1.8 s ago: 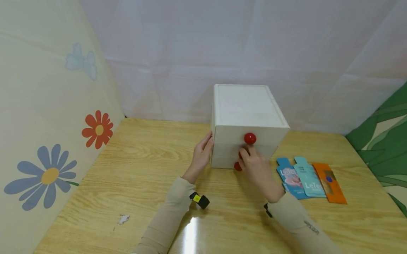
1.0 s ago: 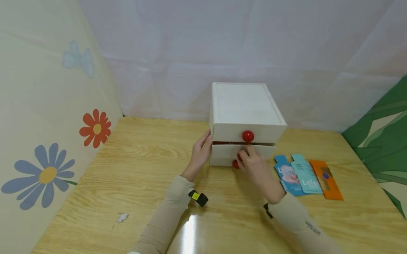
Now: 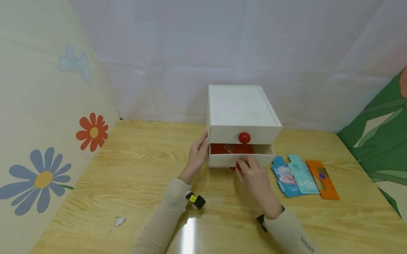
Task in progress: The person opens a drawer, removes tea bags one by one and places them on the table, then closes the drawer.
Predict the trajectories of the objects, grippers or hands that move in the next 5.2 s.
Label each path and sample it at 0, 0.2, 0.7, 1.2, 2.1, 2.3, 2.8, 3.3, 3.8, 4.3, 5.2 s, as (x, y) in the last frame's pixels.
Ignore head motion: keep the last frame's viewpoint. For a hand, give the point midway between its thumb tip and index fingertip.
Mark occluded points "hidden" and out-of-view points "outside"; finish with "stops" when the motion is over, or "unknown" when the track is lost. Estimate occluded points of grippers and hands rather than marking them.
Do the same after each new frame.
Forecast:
white drawer with red knob: (241, 156) (241, 157) (242, 159) (243, 161) (243, 164) (244, 165) (245, 167) (245, 170) (246, 172) (247, 174) (246, 177)
right hand: (246, 165) (246, 166) (247, 173) (247, 179) (248, 186) (249, 188) (247, 191) (249, 197) (250, 203) (250, 208) (249, 216)

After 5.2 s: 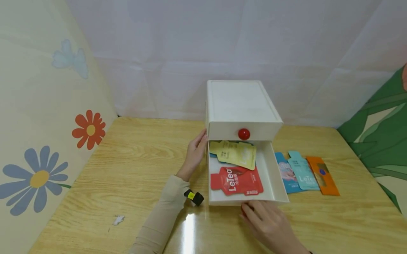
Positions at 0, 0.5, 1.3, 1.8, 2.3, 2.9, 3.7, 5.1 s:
yellow tea bag: (235, 154) (235, 154) (229, 154) (232, 160) (235, 174) (235, 175) (237, 177) (299, 163)
right hand: (249, 213) (262, 200) (252, 158) (250, 169) (253, 178) (247, 174) (250, 175) (315, 162)

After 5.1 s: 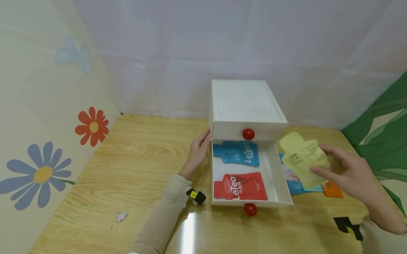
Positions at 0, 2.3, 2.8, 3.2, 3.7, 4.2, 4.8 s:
yellow tea bag: (305, 159) hidden hidden (344, 181) stops

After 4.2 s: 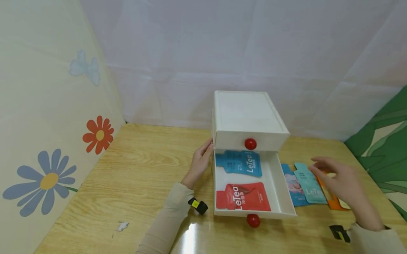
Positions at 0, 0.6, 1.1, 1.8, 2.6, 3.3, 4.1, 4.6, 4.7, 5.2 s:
red tea bag: (244, 197) (244, 197) (244, 197) (244, 198) (244, 197) (244, 198) (251, 188) (271, 186) (277, 186) (303, 191)
right hand: (319, 164) (284, 171) (259, 182) (252, 189) (251, 190) (251, 191) (265, 181) (290, 178) (296, 178) (323, 185)

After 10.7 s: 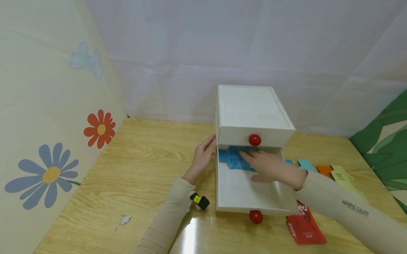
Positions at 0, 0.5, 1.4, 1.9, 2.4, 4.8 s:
blue tea bag: (242, 159) (241, 159) (241, 166) (247, 170) (265, 169) hidden
right hand: (254, 166) (253, 163) (256, 168) (261, 172) (276, 172) unknown

